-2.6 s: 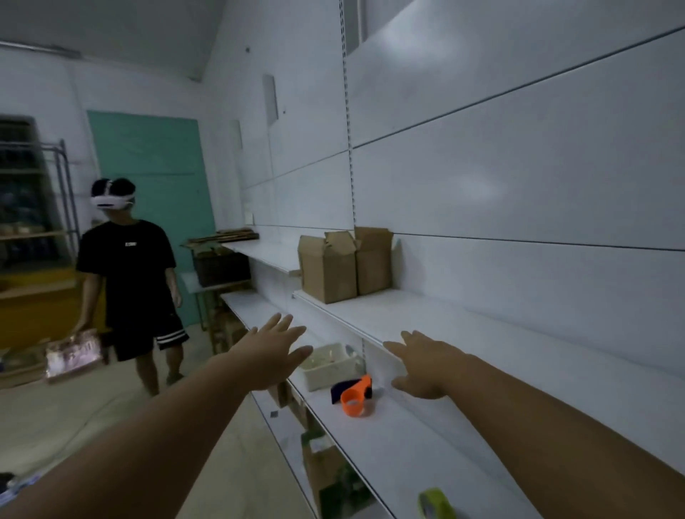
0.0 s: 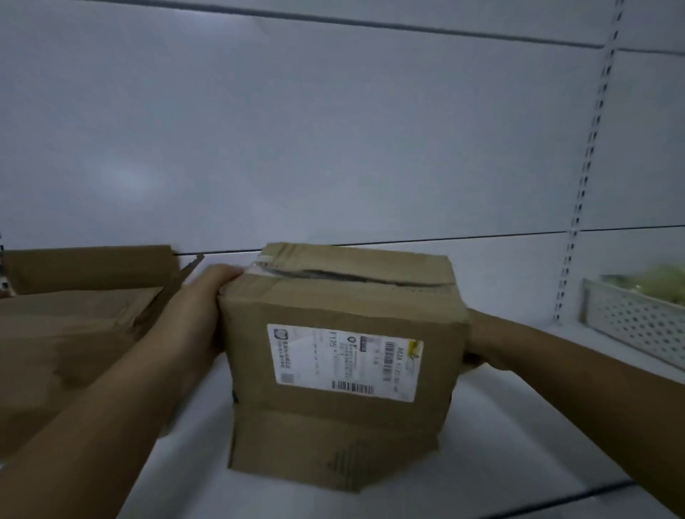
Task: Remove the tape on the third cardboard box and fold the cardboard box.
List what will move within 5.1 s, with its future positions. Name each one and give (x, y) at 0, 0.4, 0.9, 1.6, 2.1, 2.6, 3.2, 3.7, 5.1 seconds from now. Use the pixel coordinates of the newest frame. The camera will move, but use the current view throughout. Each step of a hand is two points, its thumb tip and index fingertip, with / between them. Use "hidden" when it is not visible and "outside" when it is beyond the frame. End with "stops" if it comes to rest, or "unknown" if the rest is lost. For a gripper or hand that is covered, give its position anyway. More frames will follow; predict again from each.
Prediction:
cardboard box with white shipping label: (345, 358) (381, 355) (423, 357) (414, 361) (399, 367) (390, 372) (389, 376) (403, 366) (356, 354)
long strip of clear tape: (348, 278) (378, 298) (420, 300) (404, 313) (434, 297) (412, 270) (484, 244) (516, 283) (516, 295)
left hand: (245, 266)/(270, 275) (258, 256)/(276, 276) (355, 267)/(364, 262) (407, 366)/(399, 364) (408, 280)/(407, 289) (391, 225)/(403, 248) (419, 291)/(400, 330) (442, 318)/(434, 310) (502, 297)/(501, 304)
right hand: (424, 335)/(421, 350) (449, 304)/(442, 242) (453, 288)/(424, 286) (446, 327)/(408, 307) (431, 337)/(410, 312) (382, 293)/(375, 259) (468, 234)/(462, 245) (513, 273)/(504, 287) (495, 275)/(490, 286)

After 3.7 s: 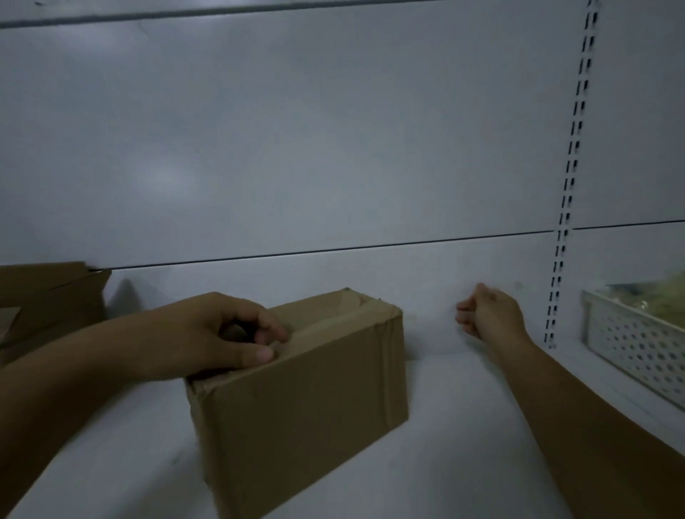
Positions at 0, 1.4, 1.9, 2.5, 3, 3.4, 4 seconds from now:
cardboard box with white shipping label: (303, 396) (284, 374) (293, 368) (332, 337) stops
long strip of clear tape: (469, 297) (444, 316) (483, 297) (613, 242) outside outside outside
left hand: (280, 353)/(296, 339) (400, 322)/(401, 330) (400, 315)/(409, 316) (575, 351)/(542, 264) outside/(681, 256) outside/(667, 298) outside/(666, 296)
right hand: (481, 283)/(466, 300) (441, 287)/(432, 301) (483, 280)/(471, 292) (645, 202)/(590, 221) outside outside outside

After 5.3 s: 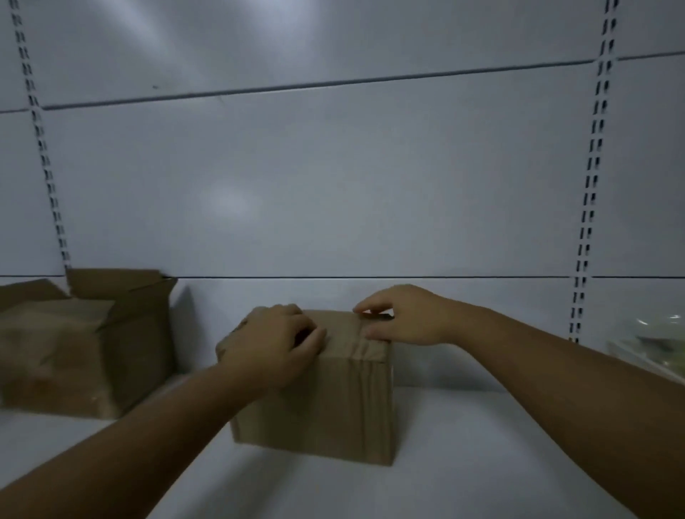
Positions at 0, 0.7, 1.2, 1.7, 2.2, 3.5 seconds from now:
cardboard box with white shipping label: (312, 385) (345, 368) (346, 414) (348, 418) (307, 428) (351, 479)
left hand: (326, 327)/(322, 332) (267, 451)/(251, 447) outside/(316, 474) (209, 443)/(220, 440) (162, 473)/(138, 497) (268, 412)/(274, 387)
right hand: (359, 330)/(350, 309) (322, 315)/(321, 314) (302, 354)/(331, 374) (274, 367)/(299, 403) (238, 413)/(245, 425) (361, 421)/(365, 411)

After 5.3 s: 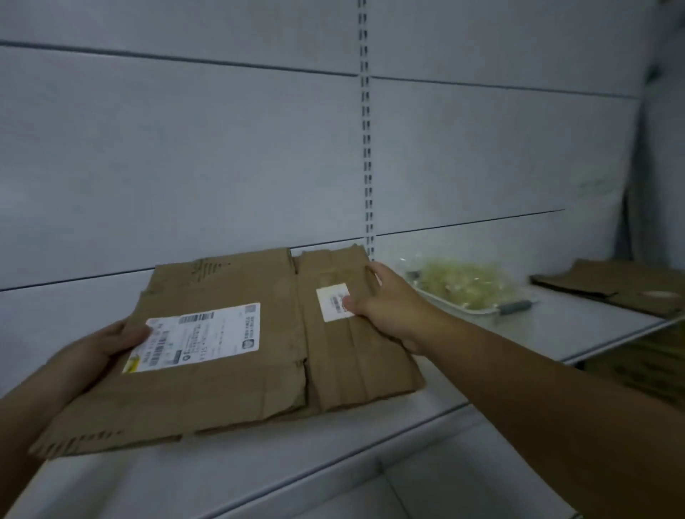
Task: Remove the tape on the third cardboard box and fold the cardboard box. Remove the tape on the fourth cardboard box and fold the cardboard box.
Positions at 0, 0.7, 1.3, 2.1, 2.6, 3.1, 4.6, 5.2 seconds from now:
cardboard box with white shipping label: (246, 342) outside outside (667, 271) (611, 288) (616, 289) hidden hidden
left hand: (144, 346)/(148, 338) (676, 321)/(677, 319) outside (630, 267)/(623, 259) (587, 282)/(564, 277) (590, 280)/(569, 282) outside outside
right hand: (336, 295)/(347, 266) outside outside outside (634, 261)/(629, 263) (635, 267)/(628, 273) (370, 467)/(309, 426) outside

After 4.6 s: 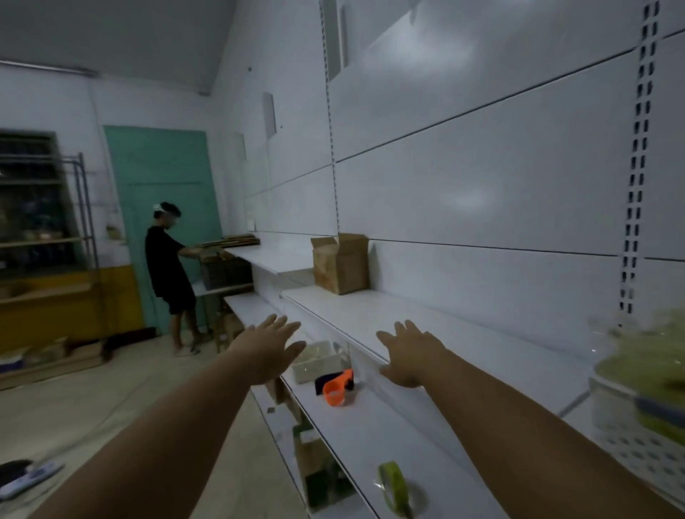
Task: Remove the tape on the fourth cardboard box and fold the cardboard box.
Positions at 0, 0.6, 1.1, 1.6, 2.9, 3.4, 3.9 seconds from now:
stained brown cardboard box: (341, 264) (341, 264) (341, 264) (339, 266) (365, 285) (367, 289) (392, 312)
wrinkled strip of clear tape: hidden hidden hidden hidden (344, 255) (359, 250) (363, 267)
left hand: (304, 341)/(299, 316) (277, 306)/(277, 292) (288, 286)/(290, 274) (307, 276)/(305, 269) (350, 235)/(345, 246) (375, 243)/(380, 252) (392, 256)/(394, 264)
right hand: (382, 363)/(376, 326) (303, 329)/(304, 307) (307, 308)/(309, 292) (331, 278)/(337, 274) (337, 252)/(340, 261) (339, 266)/(348, 253) (365, 258)/(367, 268)

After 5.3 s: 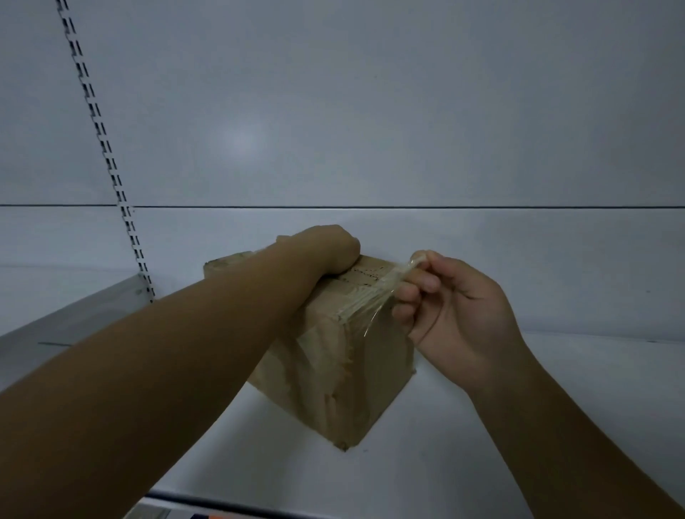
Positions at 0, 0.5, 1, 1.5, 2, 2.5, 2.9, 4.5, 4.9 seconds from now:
stained brown cardboard box: (326, 337) (313, 323) (317, 325) (323, 324) (325, 325) (325, 326) (359, 332) (308, 390) (315, 394)
wrinkled strip of clear tape: (385, 286) (423, 269) (416, 299) (419, 303) (430, 288) (434, 277) (455, 286) (349, 282) (346, 308)
left hand: (347, 241)/(341, 254) (367, 256)/(366, 244) (370, 255)/(367, 242) (374, 258)/(370, 244) (382, 256)/(379, 244) (381, 262)/(385, 246) (402, 255)/(403, 268) unknown
right hand: (423, 253)/(424, 266) (464, 241)/(465, 236) (424, 287)/(410, 313) (422, 301)/(418, 321) (464, 276)/(444, 287) (425, 299)/(435, 284) (471, 270)/(482, 282) (320, 237)/(315, 271) (316, 280)/(301, 287)

